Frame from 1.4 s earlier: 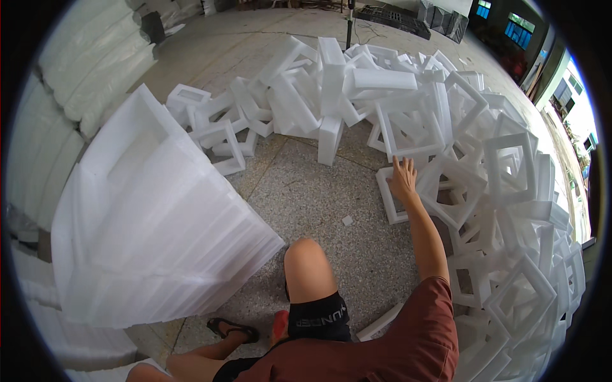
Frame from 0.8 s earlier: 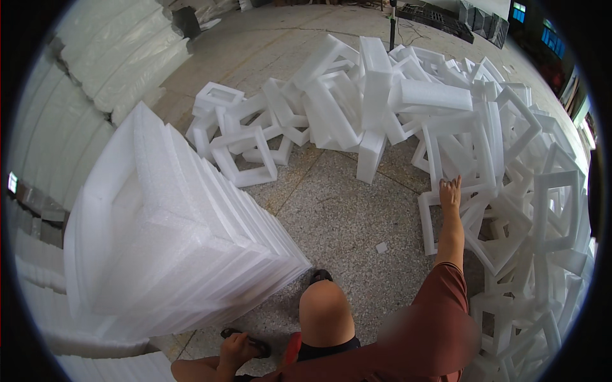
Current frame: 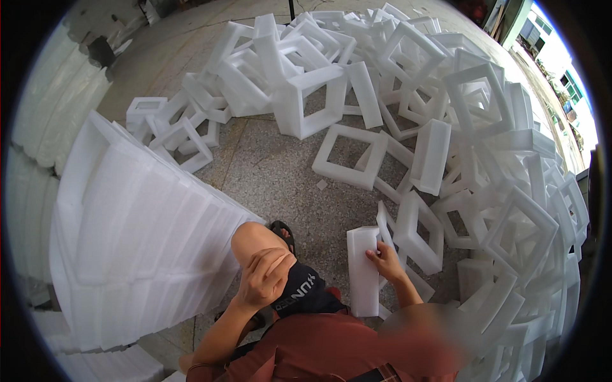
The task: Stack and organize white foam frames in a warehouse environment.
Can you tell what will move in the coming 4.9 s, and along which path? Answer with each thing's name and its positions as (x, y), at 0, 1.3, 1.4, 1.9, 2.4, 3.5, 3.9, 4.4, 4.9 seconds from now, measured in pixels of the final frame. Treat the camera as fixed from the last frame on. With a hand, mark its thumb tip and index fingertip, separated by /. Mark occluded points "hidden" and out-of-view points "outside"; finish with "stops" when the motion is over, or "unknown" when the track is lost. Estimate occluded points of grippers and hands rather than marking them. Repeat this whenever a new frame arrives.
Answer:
white foam frame: (363, 271) (299, 199) (303, 201) (338, 187) (339, 198) (317, 192) (318, 145) hidden (44, 294)
white foam frame: hidden (374, 237) (371, 241) (420, 238) (415, 269) (410, 233) (378, 242) (249, 64) (40, 242)
left hand: (282, 263)/(290, 251) (278, 278)/(282, 272) (278, 279)/(282, 273) (288, 262)/(289, 257) (293, 269)/(289, 261) (280, 270)/(286, 263) (300, 257)/(315, 245) unknown
right hand: (366, 252)/(366, 248) (351, 263)/(360, 254) (353, 262)/(362, 253) (429, 255)/(434, 252) (552, 325)/(553, 303) (368, 232)/(392, 227) (358, 217)/(368, 203) (435, 103)/(390, 57) (105, 288)/(102, 273)

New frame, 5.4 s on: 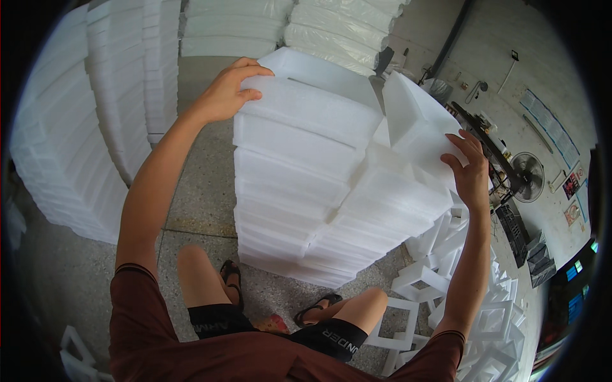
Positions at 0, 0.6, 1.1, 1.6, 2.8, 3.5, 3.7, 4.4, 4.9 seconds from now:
white foam frame: (421, 124) (428, 143) hidden hidden hidden hidden (429, 155) stops
white foam frame: (392, 323) (392, 323) (392, 323) (392, 323) (404, 349) (462, 141) (377, 41) (335, 69) (321, 69)
white foam frame: outside outside outside outside outside (501, 257) (530, 206) (442, 119) (440, 118)
left hand: (257, 94)/(269, 76) (233, 99)/(234, 88) (191, 137)/(195, 123) (266, 252)/(269, 238) (388, 332)/(401, 338) (422, 122)/(476, 118) (312, 28)/(350, 7) (277, 64)/(304, 46) (238, 44)/(239, 23)
right hand: (441, 157)/(446, 138) (468, 186)/(470, 186) (447, 251)/(450, 246) (359, 343)/(374, 334) (308, 376)/outside (479, 311)/(485, 305) (523, 273)/(527, 266) (445, 127)/(436, 113) (494, 143)/(506, 127)

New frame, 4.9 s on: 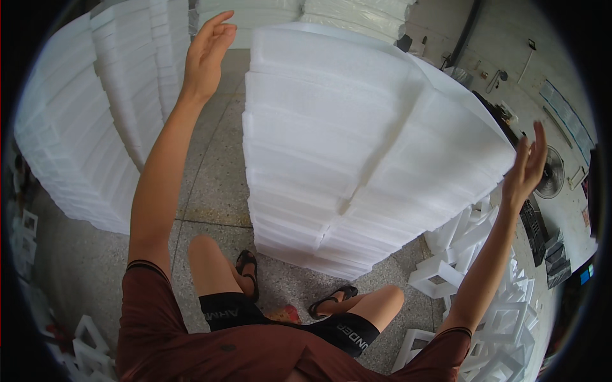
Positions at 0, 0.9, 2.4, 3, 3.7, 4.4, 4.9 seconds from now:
tall double stack of foam frames: (359, 158) (363, 166) (292, 134) stops
white foam frame: hidden hidden hidden hidden hidden (440, 315) (426, 246)
white foam frame: hidden hidden hidden hidden hidden (400, 366) (456, 289)
white foam frame: hidden hidden (453, 227) (451, 215) (472, 268) hidden hidden
left hand: (241, 35)/(241, 15) (264, 183)/(248, 166) (265, 212)/(266, 195) (307, 302)/(310, 291) (303, 301)/(309, 293) (314, 292)/(323, 283) (398, 286)/(399, 254)
right hand: (518, 136)/(530, 119) (465, 218)/(447, 215) (343, 353)/(344, 355) (432, 246)/(452, 239) (426, 316)/(431, 321) (431, 366)/(431, 373) (437, 338)/(449, 336)

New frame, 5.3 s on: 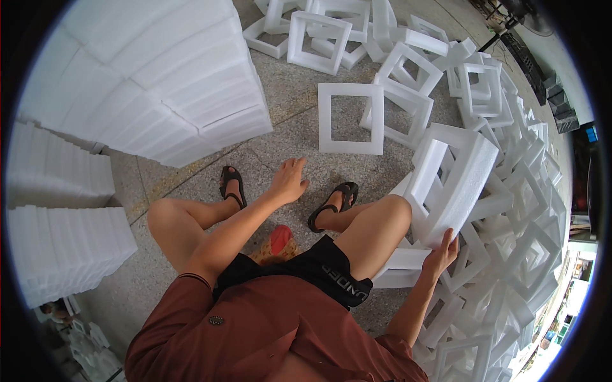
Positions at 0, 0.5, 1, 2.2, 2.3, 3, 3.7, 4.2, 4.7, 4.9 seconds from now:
white foam frame: (351, 118) (342, 99) (305, 109) (301, 108) (302, 109) (297, 115) (300, 123) stops
white foam frame: (449, 186) (437, 123) (424, 142) (376, 119) (375, 119) (355, 123) (358, 132) stops
white foam frame: hidden hidden (383, 183) (383, 183) (383, 183) (383, 183) (397, 194) (426, 189) (414, 177) (387, 144)
white foam frame: hidden hidden hidden (438, 215) (438, 215) (438, 215) (438, 215) (443, 209) (450, 206) (452, 195)
left hand: (306, 181)/(301, 156) (326, 166)/(337, 146) (314, 187)/(315, 174) (300, 151)/(305, 144) (298, 153)/(304, 146) (292, 159)/(304, 146) (354, 182)/(374, 157) (383, 183)/(387, 184) (373, 175)/(378, 177) (334, 159)/(341, 158)
right hand: (451, 229)/(445, 227) (441, 171)/(440, 168) (424, 178)/(432, 179) (370, 153)/(365, 136) (367, 152)/(362, 137) (334, 167)/(329, 150) (381, 241)/(388, 234) (429, 214)/(449, 212) (424, 227)/(429, 221) (427, 223)/(434, 215)

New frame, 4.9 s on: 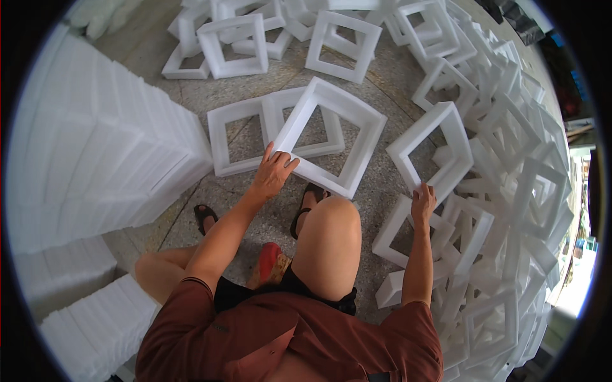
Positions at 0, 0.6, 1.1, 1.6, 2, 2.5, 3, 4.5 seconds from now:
white foam frame: (330, 137) (236, 123) (239, 124) (245, 155) stops
white foam frame: (432, 153) (316, 108) (309, 118) stops
white foam frame: hidden hidden (413, 229) (404, 241) (395, 239) (466, 290) (487, 289) (233, 119)
white foam frame: hidden hidden hidden (445, 309) (445, 309) (445, 309) (445, 309) (377, 133)
left hand: (286, 166)/(294, 162) (228, 172)/(231, 163) (228, 178)/(225, 160) (232, 148)/(227, 125) (303, 135)/(318, 100) (391, 248)/(409, 199) (395, 249)/(429, 220) (237, 160)/(240, 149)
right hand: (414, 191)/(419, 181) (334, 148)/(327, 141) (328, 164)/(332, 136) (359, 250)/(378, 242) (351, 228)/(357, 228) (380, 240)/(404, 221) (393, 241)/(422, 233) (350, 175)/(349, 146)

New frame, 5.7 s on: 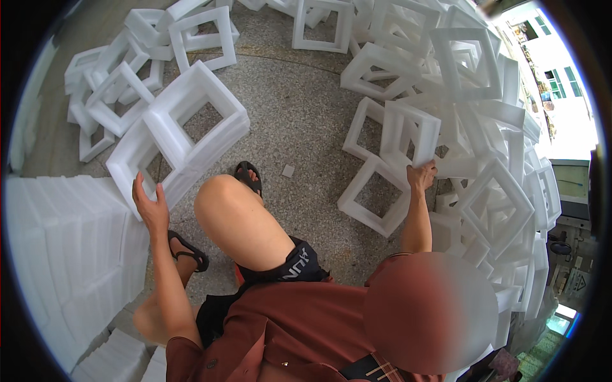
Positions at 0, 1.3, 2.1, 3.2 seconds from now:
white foam frame: (411, 137) (133, 123) (131, 163) (147, 140)
white foam frame: (375, 196) (354, 191) (190, 86) (204, 99)
white foam frame: (367, 129) (367, 129) (367, 129) (345, 142)
left hand: (156, 184)/(138, 172) (126, 185)/(128, 179) (151, 198)/(152, 184) (161, 159)/(154, 135)
right hand: (407, 166)/(432, 160) (318, 207)/(329, 200) (246, 105)/(232, 101) (334, 179)/(332, 172)

